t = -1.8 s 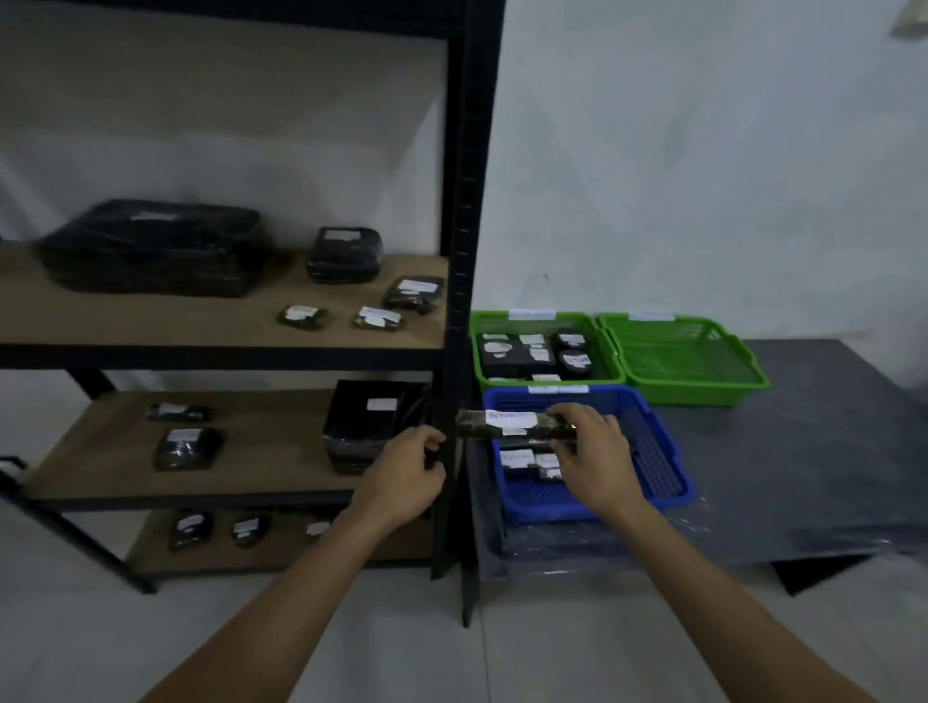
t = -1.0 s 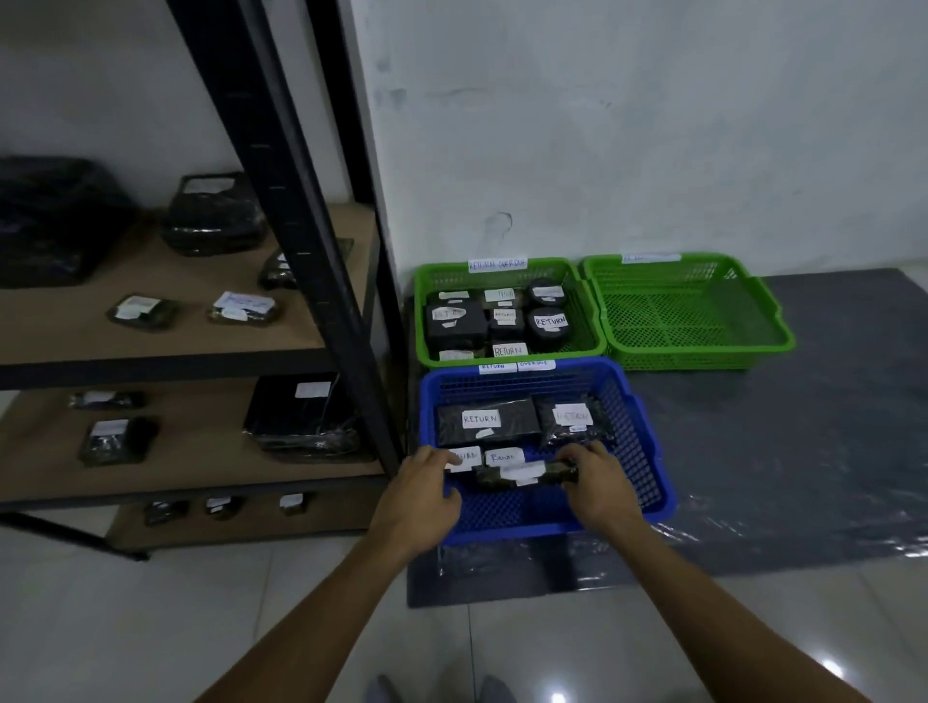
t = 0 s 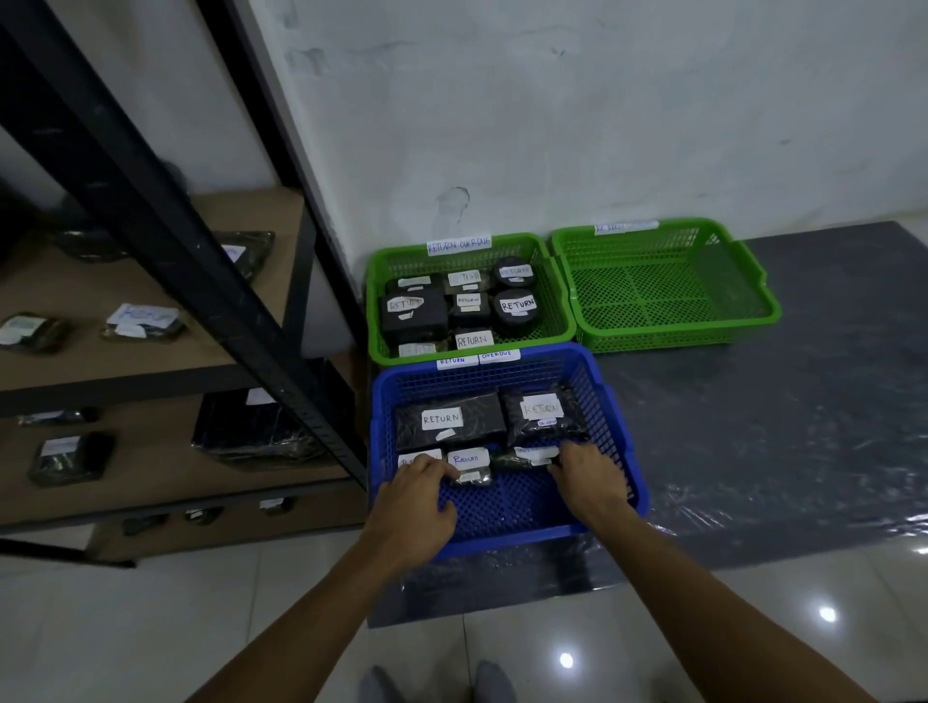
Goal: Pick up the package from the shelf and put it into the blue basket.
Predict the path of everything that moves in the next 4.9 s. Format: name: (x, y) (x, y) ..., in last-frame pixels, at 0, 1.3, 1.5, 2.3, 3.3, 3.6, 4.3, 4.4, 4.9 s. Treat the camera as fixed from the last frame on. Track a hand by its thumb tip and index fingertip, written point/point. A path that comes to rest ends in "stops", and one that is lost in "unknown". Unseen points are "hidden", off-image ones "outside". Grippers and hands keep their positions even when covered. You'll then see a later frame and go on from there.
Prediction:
flat square wrapped package: (236, 255) (236, 255) (236, 255) (199, 245) (312, 432) (465, 453) (551, 485) stops
left hand: (450, 498)/(459, 468) outside/(2, 439) outside/(5, 386) (78, 348)/(94, 305) (230, 463)/(262, 421) (373, 466)/(393, 422) (493, 504)/(502, 459) (511, 508)/(514, 458) (525, 498)/(536, 456)
right hand: (551, 461)/(564, 462) (67, 427)/(112, 380) (62, 364)/(95, 306) (176, 266)/(231, 232) (336, 419)/(339, 401) (487, 445)/(485, 430) (578, 476)/(573, 463) (576, 475)/(577, 470) (541, 484)/(539, 453)

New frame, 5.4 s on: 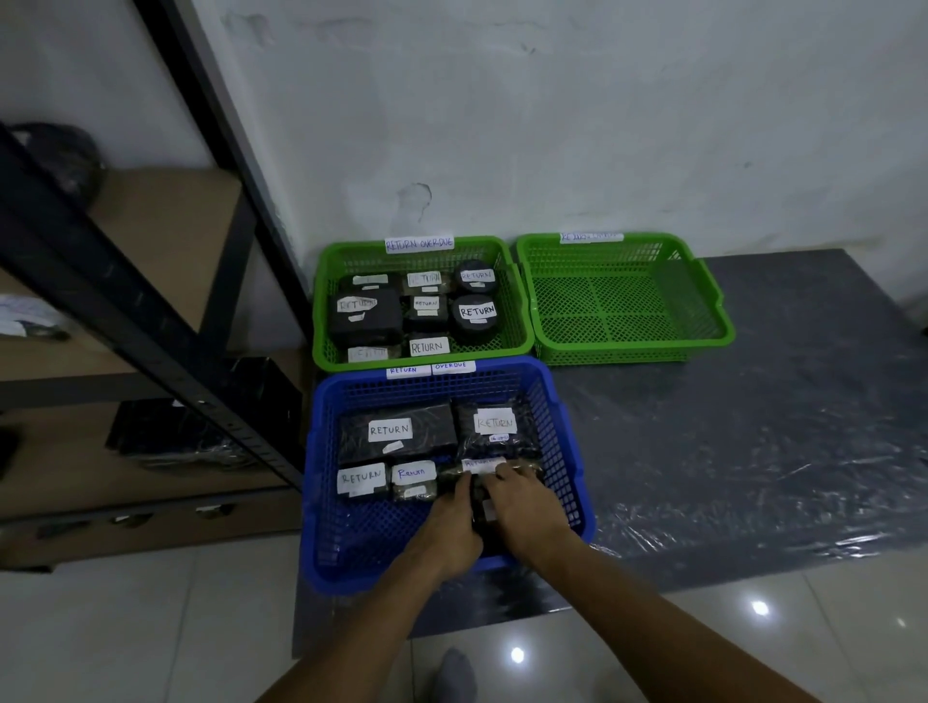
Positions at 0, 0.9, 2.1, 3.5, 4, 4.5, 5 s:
flat square wrapped package: (490, 513) (499, 515) (520, 500) stops
small package with wide white label: (23, 316) (23, 316) (23, 316) (64, 453) (395, 480) (377, 518) (369, 518)
left hand: (476, 533)/(484, 477) (485, 524)/(483, 489) outside (16, 526)/(50, 472) (286, 529)/(300, 487) (307, 552)/(316, 510) (297, 541)/(309, 499)
right hand: (493, 504)/(485, 475) (519, 515)/(517, 513) (31, 470)/(17, 459) (83, 469)/(74, 455) (412, 488)/(418, 484) (394, 518)/(400, 512) (406, 517)/(394, 512)

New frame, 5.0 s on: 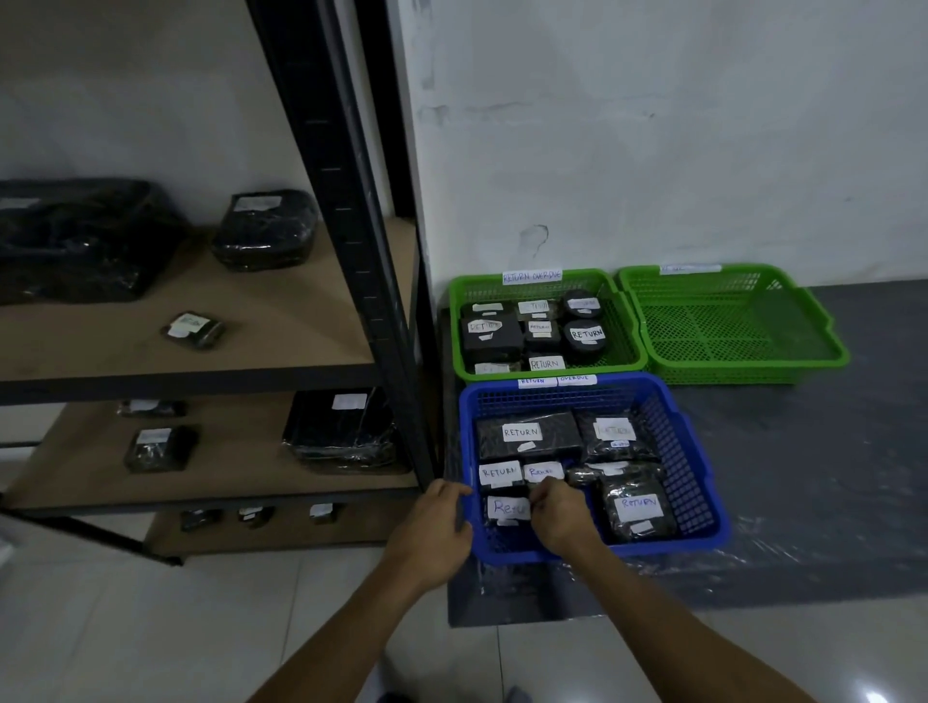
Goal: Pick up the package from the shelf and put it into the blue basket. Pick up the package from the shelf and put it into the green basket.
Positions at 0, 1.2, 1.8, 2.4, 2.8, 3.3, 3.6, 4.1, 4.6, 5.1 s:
small olive wrapped package: (191, 329) (189, 330) (255, 333) (535, 449) (567, 504) (558, 519) stops
left hand: (470, 514)/(473, 482) (166, 401)/(165, 355) (223, 402)/(232, 353) (441, 467)/(457, 436) (521, 512)/(530, 479) (514, 514)/(518, 482) (513, 520)/(517, 487) (478, 529)/(484, 494) (222, 688)/(234, 639) outside
right hand: (543, 511)/(531, 505) (190, 321)/(225, 325) (253, 340)/(263, 330) (541, 453)/(552, 458) (578, 508)/(589, 512) (570, 524)/(578, 514) (580, 513)/(578, 505) (559, 503)/(549, 498) (387, 587)/(375, 571) (77, 681)/(72, 664)

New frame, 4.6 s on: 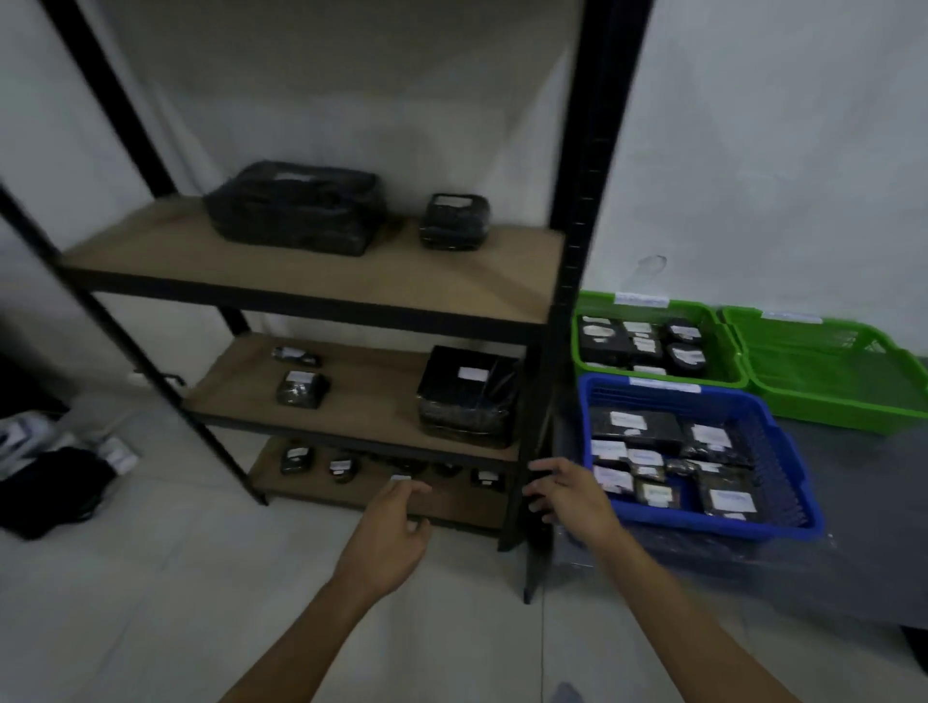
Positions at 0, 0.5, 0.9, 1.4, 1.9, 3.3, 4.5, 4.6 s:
large flat rectangular black package: hidden hidden hidden hidden hidden (369, 460) (393, 455) (393, 455)
left hand: (424, 520)/(433, 490) (217, 536)/(223, 503) (164, 458)/(170, 435) (136, 414)/(149, 394) (147, 410)/(157, 397) (313, 505)/(317, 496) (351, 477)/(355, 472) (350, 477)/(355, 471)
right hand: (540, 487)/(530, 474) (322, 494)/(317, 484) (268, 432)/(263, 425) (246, 404)/(246, 398) (245, 409)/(246, 404) (349, 499)/(351, 504) (406, 464)/(417, 472) (407, 465)/(416, 472)

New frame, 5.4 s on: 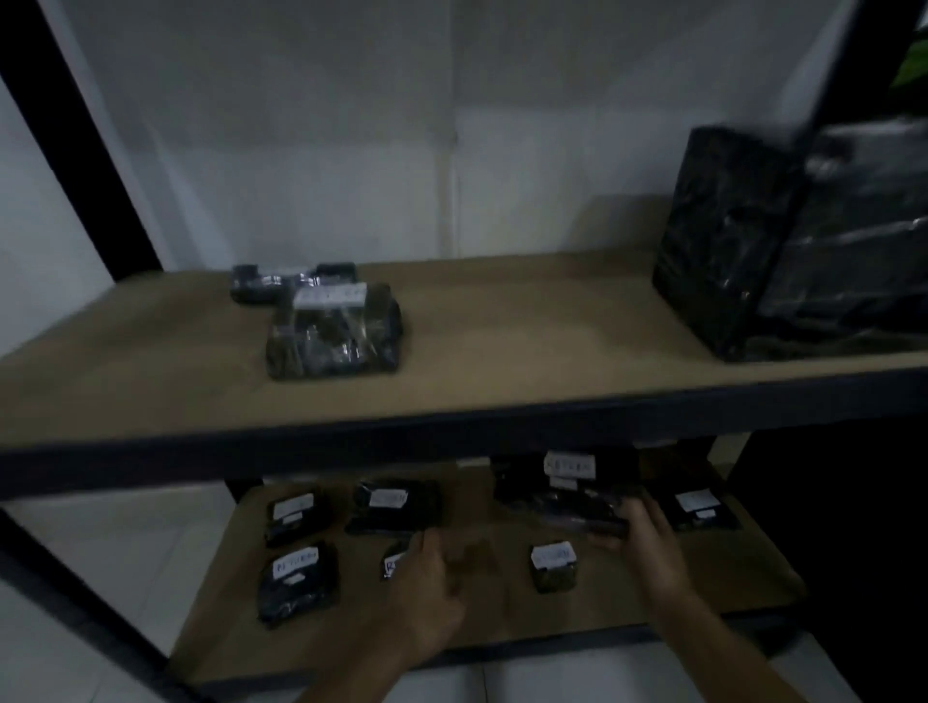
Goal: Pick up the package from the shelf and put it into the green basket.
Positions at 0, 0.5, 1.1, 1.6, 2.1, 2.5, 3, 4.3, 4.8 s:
large flat rectangular black package: (566, 486) (795, 646) hidden hidden hidden outside outside outside outside
right hand: (614, 498)/(609, 498) outside unknown

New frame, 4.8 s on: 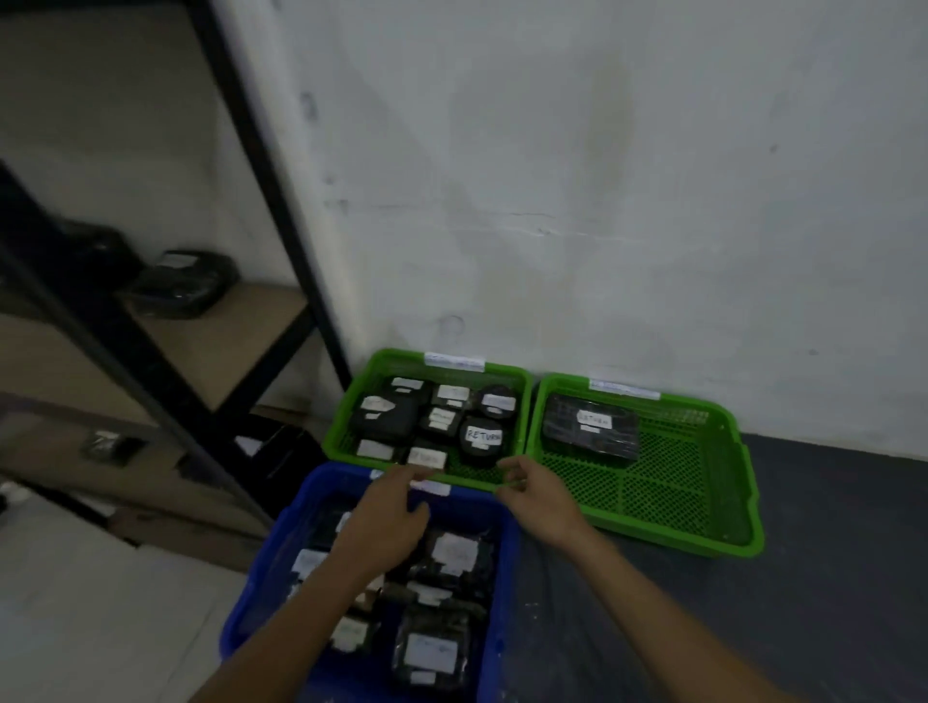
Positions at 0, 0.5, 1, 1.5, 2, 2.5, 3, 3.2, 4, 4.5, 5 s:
square black wrapped package: (159, 502) (159, 502) (159, 502) (159, 502) (159, 502) (159, 502) (159, 502) (159, 505) (166, 501) (131, 552) outside
left hand: (424, 498)/(432, 466) outside/(59, 701) outside outside outside (3, 539)/(20, 528) (121, 516)/(130, 506) (134, 502)/(137, 495) (142, 505)/(149, 501) (68, 553)/(73, 554) outside
right hand: (495, 490)/(496, 467) (200, 649)/(216, 607) outside outside outside (67, 561)/(59, 555) (163, 512)/(162, 507) (174, 499)/(173, 494) (154, 499)/(165, 490) (108, 548)/(125, 540) outside

